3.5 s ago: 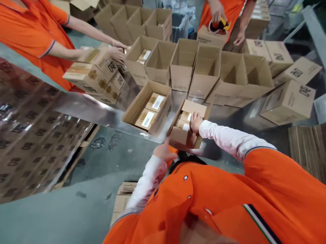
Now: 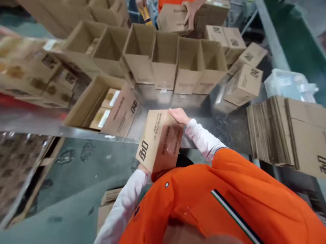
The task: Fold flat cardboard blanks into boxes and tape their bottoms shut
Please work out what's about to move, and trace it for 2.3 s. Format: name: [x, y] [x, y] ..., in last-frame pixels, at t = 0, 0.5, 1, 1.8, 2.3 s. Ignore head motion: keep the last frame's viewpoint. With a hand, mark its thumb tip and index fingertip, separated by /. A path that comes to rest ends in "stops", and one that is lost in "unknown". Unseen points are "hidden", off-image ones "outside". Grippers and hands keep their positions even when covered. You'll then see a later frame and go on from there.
orange tape dispenser: hidden [192, 138] [150, 160] [117, 147] [92, 152]
filled printed cardboard box: [160, 140] [224, 103] stops
filled printed cardboard box: [104, 107] [104, 107] [104, 107] [122, 115] [126, 117]
right hand: [166, 108]/[170, 114] [210, 120]/[220, 108] [185, 102]/[187, 104] [115, 101]/[130, 80] [116, 117]/[128, 113]

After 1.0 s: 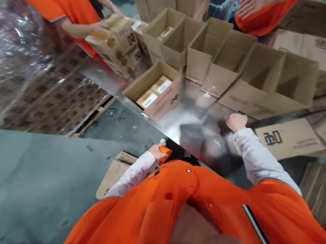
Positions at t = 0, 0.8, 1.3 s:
orange tape dispenser: [164, 153] [145, 128] [127, 123]
filled printed cardboard box: [154, 91] [156, 101] [159, 104]
left hand: [166, 154]/[165, 144] [140, 131]/[150, 117] [130, 121]/[129, 107]
right hand: [224, 117]/[226, 119] [160, 89]/[181, 75] [155, 102]/[165, 102]

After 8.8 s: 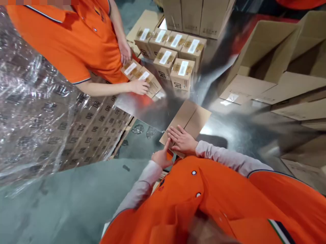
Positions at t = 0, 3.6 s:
orange tape dispenser: [170, 155] [219, 141]
filled printed cardboard box: [186, 127] [294, 145]
left hand: [170, 161]/[168, 142] [228, 148]/[230, 128]
right hand: [170, 149]/[167, 134] outside

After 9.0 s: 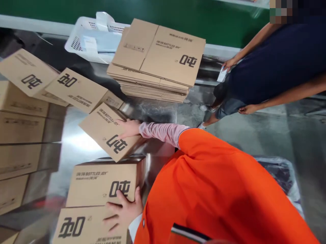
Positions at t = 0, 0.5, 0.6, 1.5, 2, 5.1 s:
filled printed cardboard box: [110, 131] [115, 137] [116, 138] [30, 229] stops
filled printed cardboard box: hidden [105, 180] [108, 174] outside outside outside
filled printed cardboard box: hidden [83, 225] [89, 217] outside hidden outside
right hand: [118, 139]/[117, 120] [124, 144]/[120, 127] [123, 145]/[118, 129] [38, 190]/[22, 183] [110, 121]/[98, 100] outside

